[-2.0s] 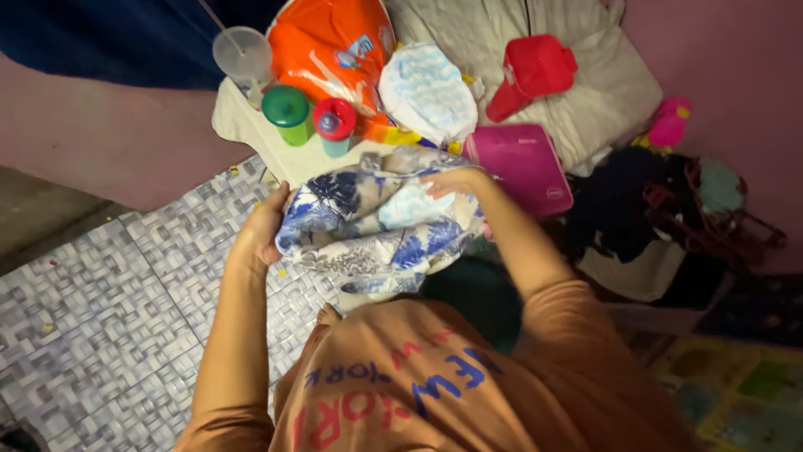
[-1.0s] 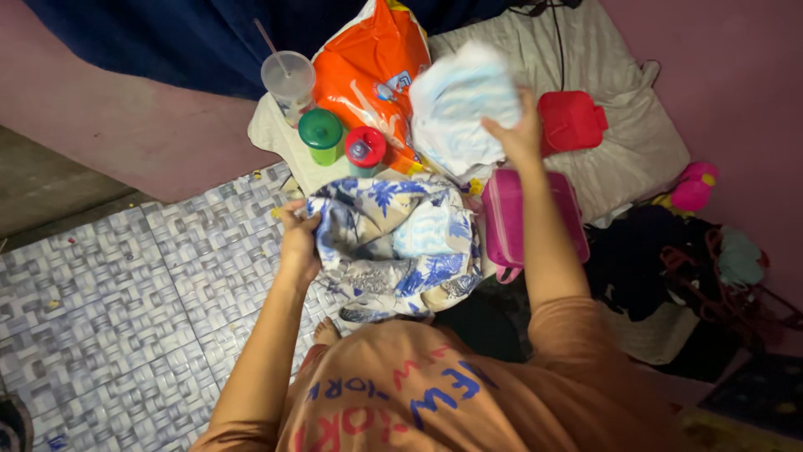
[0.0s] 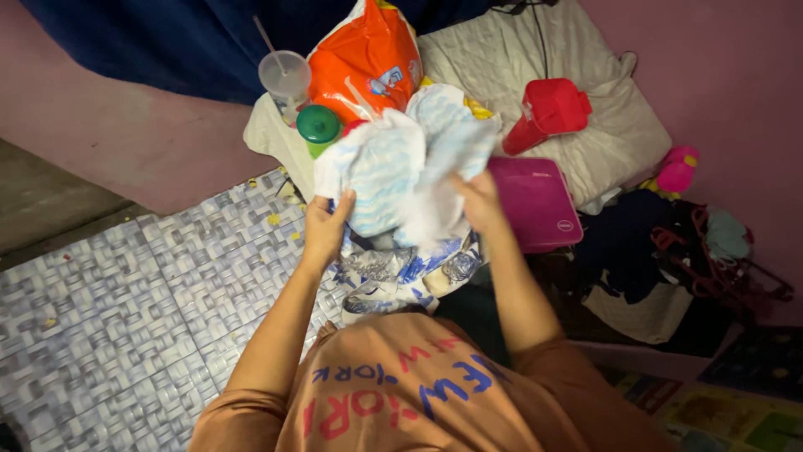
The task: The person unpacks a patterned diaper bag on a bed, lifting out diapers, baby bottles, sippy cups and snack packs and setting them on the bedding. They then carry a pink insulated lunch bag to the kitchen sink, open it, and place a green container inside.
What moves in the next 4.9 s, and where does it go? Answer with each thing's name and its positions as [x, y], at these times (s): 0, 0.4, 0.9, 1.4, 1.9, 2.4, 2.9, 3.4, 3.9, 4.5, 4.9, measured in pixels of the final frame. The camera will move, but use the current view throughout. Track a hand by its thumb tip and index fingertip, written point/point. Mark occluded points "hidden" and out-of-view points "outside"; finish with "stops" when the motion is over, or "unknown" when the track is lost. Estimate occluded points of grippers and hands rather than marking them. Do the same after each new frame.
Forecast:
blue and white patterned bag: [399, 266] [399, 266] [399, 266] [384, 251] [406, 239] [394, 239] [411, 223] [411, 218] [410, 227] [407, 221] [407, 220]
white and blue diaper bunch: hidden hidden hidden hidden hidden [433, 238] [432, 213] hidden hidden hidden hidden
white and blue diaper bunch: [399, 176] [401, 187] [407, 206] [445, 203] [370, 234] [390, 226] stops
white and blue diaper bunch: [439, 110] [439, 110] [439, 110] [439, 110] [439, 110] [439, 110] [439, 110] [447, 123] [443, 129] stops
left hand: [351, 196]/[349, 182] [377, 207]/[368, 197] [344, 197]/[356, 181] [352, 222]/[347, 184] [342, 227]/[336, 188] [323, 216]/[309, 179] [354, 215]/[345, 178] [350, 204]/[339, 172] [354, 207]/[346, 175] [340, 210]/[332, 189] [340, 213]/[332, 195]
right hand: [454, 183]/[455, 156] [423, 204]/[423, 190] [447, 208]/[445, 186] [437, 185]/[429, 168] [379, 245]/[379, 225] [456, 282]/[420, 239] [478, 107]/[478, 109] [456, 136]/[456, 134] [453, 151]/[478, 108] [439, 124]/[453, 100] [440, 136]/[456, 115]

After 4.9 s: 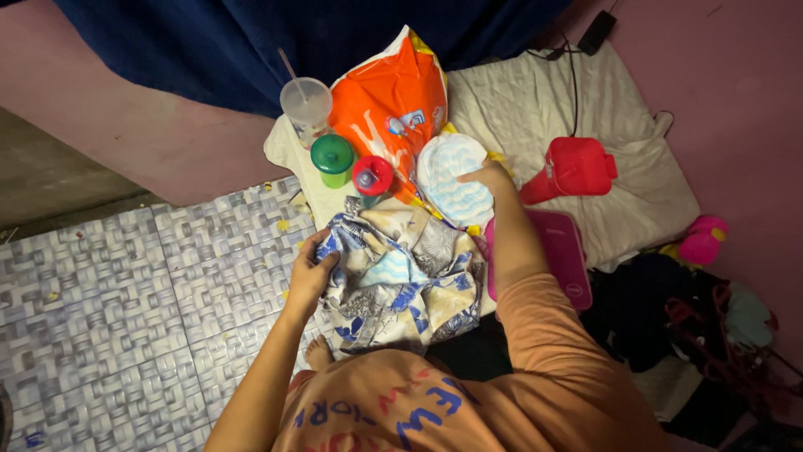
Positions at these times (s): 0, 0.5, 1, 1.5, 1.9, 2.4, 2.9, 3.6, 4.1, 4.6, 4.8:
blue and white patterned bag: [401, 276] [401, 293] [384, 408] stops
white and blue diaper bunch: [455, 180] [482, 158] [382, 242] [389, 236] [415, 250] [396, 252] [401, 253] [423, 245] [415, 262] [403, 268] [395, 271]
left hand: [336, 254]/[331, 233] [336, 256]/[346, 240] [365, 259]/[362, 248] [362, 258]/[362, 252] [365, 265]/[371, 256] [378, 269]/[378, 243] [359, 247]/[380, 239] [380, 256]/[372, 254] [375, 246]/[382, 237] [363, 237]/[373, 234] [366, 238]/[377, 234]
right hand: [454, 180]/[474, 160] [499, 177]/[528, 148] [406, 235]/[417, 203] [428, 235]/[442, 233] [459, 276]/[482, 237] [401, 279]/[435, 241] [413, 281]/[419, 258] [443, 268]/[450, 251] [444, 267]/[448, 236] [438, 261]/[444, 239] [417, 269]/[419, 245]

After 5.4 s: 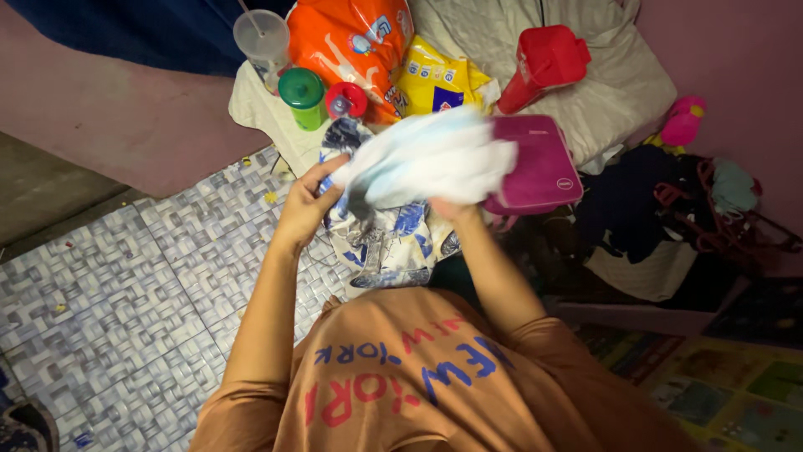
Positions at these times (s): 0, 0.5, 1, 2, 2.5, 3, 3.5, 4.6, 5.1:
blue and white patterned bag: [389, 232] [403, 209] [377, 204] [389, 215] stops
orange and yellow diaper package: [383, 56] [383, 56] [383, 56] [389, 43] outside outside [455, 5] [472, 83] [423, 55]
white and blue diaper bunch: [427, 161] [383, 205] [353, 197] [376, 184] stops
left hand: [341, 186]/[343, 161] [349, 204]/[352, 159] [305, 204]/[295, 152] [339, 89]/[297, 59] [305, 59]/[251, 44] [373, 20]/[358, 4] [416, 31]/[415, 11] outside outside
right hand: [424, 168]/[424, 152] [379, 203]/[374, 201] [375, 226]/[400, 172] [449, 83]/[460, 85] outside outside [421, 74]/[417, 72] [512, 113]/[501, 99] [600, 177]/[588, 151]

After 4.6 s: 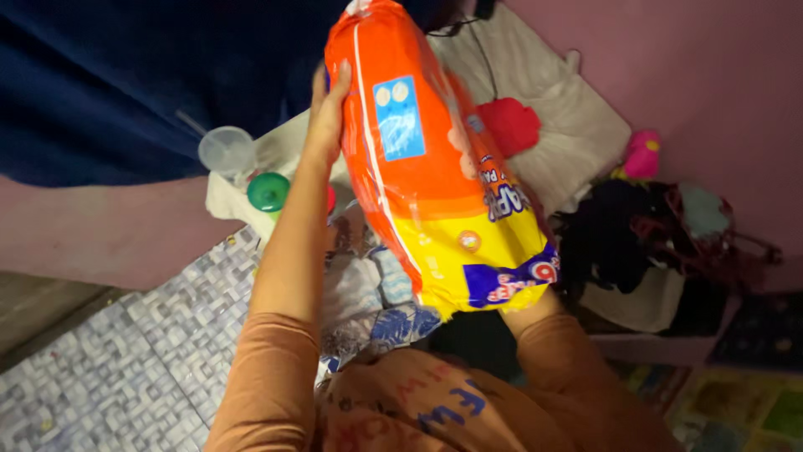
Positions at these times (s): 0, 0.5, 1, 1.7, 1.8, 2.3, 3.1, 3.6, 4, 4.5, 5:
orange and yellow diaper package: [433, 169] [387, 140] [395, 129] [405, 115] stops
thick stack of wavy-striped diapers: hidden [513, 267] [554, 265] [486, 241] [475, 224] [378, 206] [315, 245] [262, 260] [333, 268] [308, 261] [334, 260]
white diaper with blue waves: hidden hidden hidden hidden hidden hidden [424, 207] [409, 311] [409, 308] [412, 286] [420, 298]
left hand: [342, 71]/[325, 69] outside unknown
right hand: [476, 191]/[464, 178] [567, 260]/[552, 233] [600, 305]/[590, 277] [534, 280]/[521, 253] [522, 270]/[505, 242] [440, 271]/[437, 220] [440, 235]/[413, 213] [415, 295]/[407, 295] [404, 266]/[400, 251] [419, 257]/[417, 262] [408, 269]/[416, 253]

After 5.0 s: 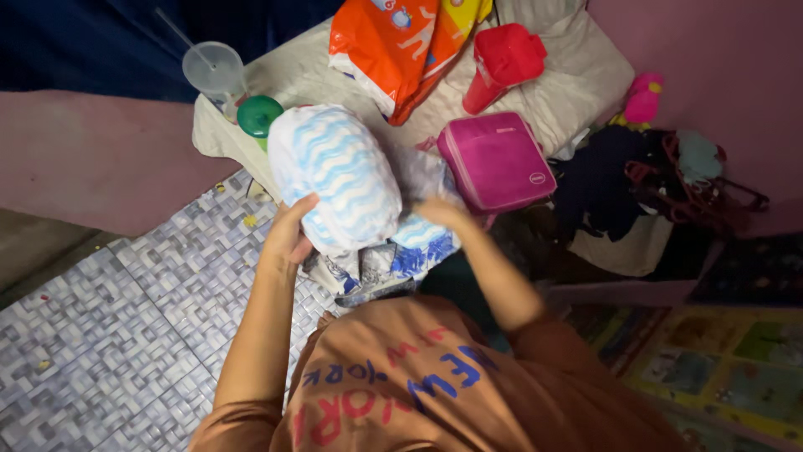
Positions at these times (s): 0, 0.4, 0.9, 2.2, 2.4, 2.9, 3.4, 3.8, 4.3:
thick stack of wavy-striped diapers: [334, 178] [357, 172] [360, 171] [323, 171] [318, 156] [309, 150] [327, 136] [278, 140] [302, 161]
white diaper with blue waves: hidden hidden hidden [417, 186] [406, 218] [401, 223] [414, 231] hidden hidden
white diaper with blue waves: hidden hidden hidden hidden hidden hidden [396, 156] [405, 240] [389, 241]
left hand: [315, 199]/[317, 177] [354, 191]/[348, 169] [344, 188]/[338, 170] [296, 194]/[315, 173] [294, 182]/[314, 162] [288, 175]/[304, 156] [360, 180]/[344, 158] [280, 164]/[269, 141] [291, 180]/[294, 161]
right hand: [406, 201]/[414, 187] [396, 185]/[397, 176] [410, 183]/[418, 172] [437, 194]/[434, 146] [411, 200]/[419, 165] [401, 201]/[421, 193] [399, 177]/[412, 144] [408, 230]/[401, 204] [380, 222]/[391, 188]

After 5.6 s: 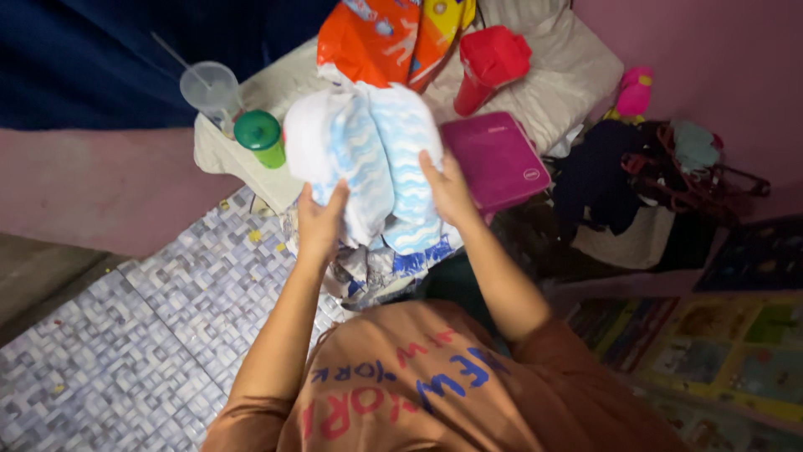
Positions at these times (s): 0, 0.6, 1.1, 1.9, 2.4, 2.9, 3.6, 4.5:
thick stack of wavy-striped diapers: [361, 157] [366, 155] [392, 148] [379, 152] [372, 160] [375, 165] [364, 170] [270, 191]
left hand: [345, 183]/[337, 171] [358, 184]/[348, 163] [359, 187]/[348, 170] [322, 173]/[313, 155] [376, 190]/[360, 175] [328, 178]/[332, 180] [356, 196]/[338, 168] [235, 209]/[253, 181]
right hand: [420, 154]/[422, 135] [402, 179]/[416, 148] [437, 175]/[446, 152] [457, 166]/[454, 146] [397, 204]/[422, 163] [436, 173]/[447, 151] [402, 187]/[410, 142] [434, 208]/[431, 196]

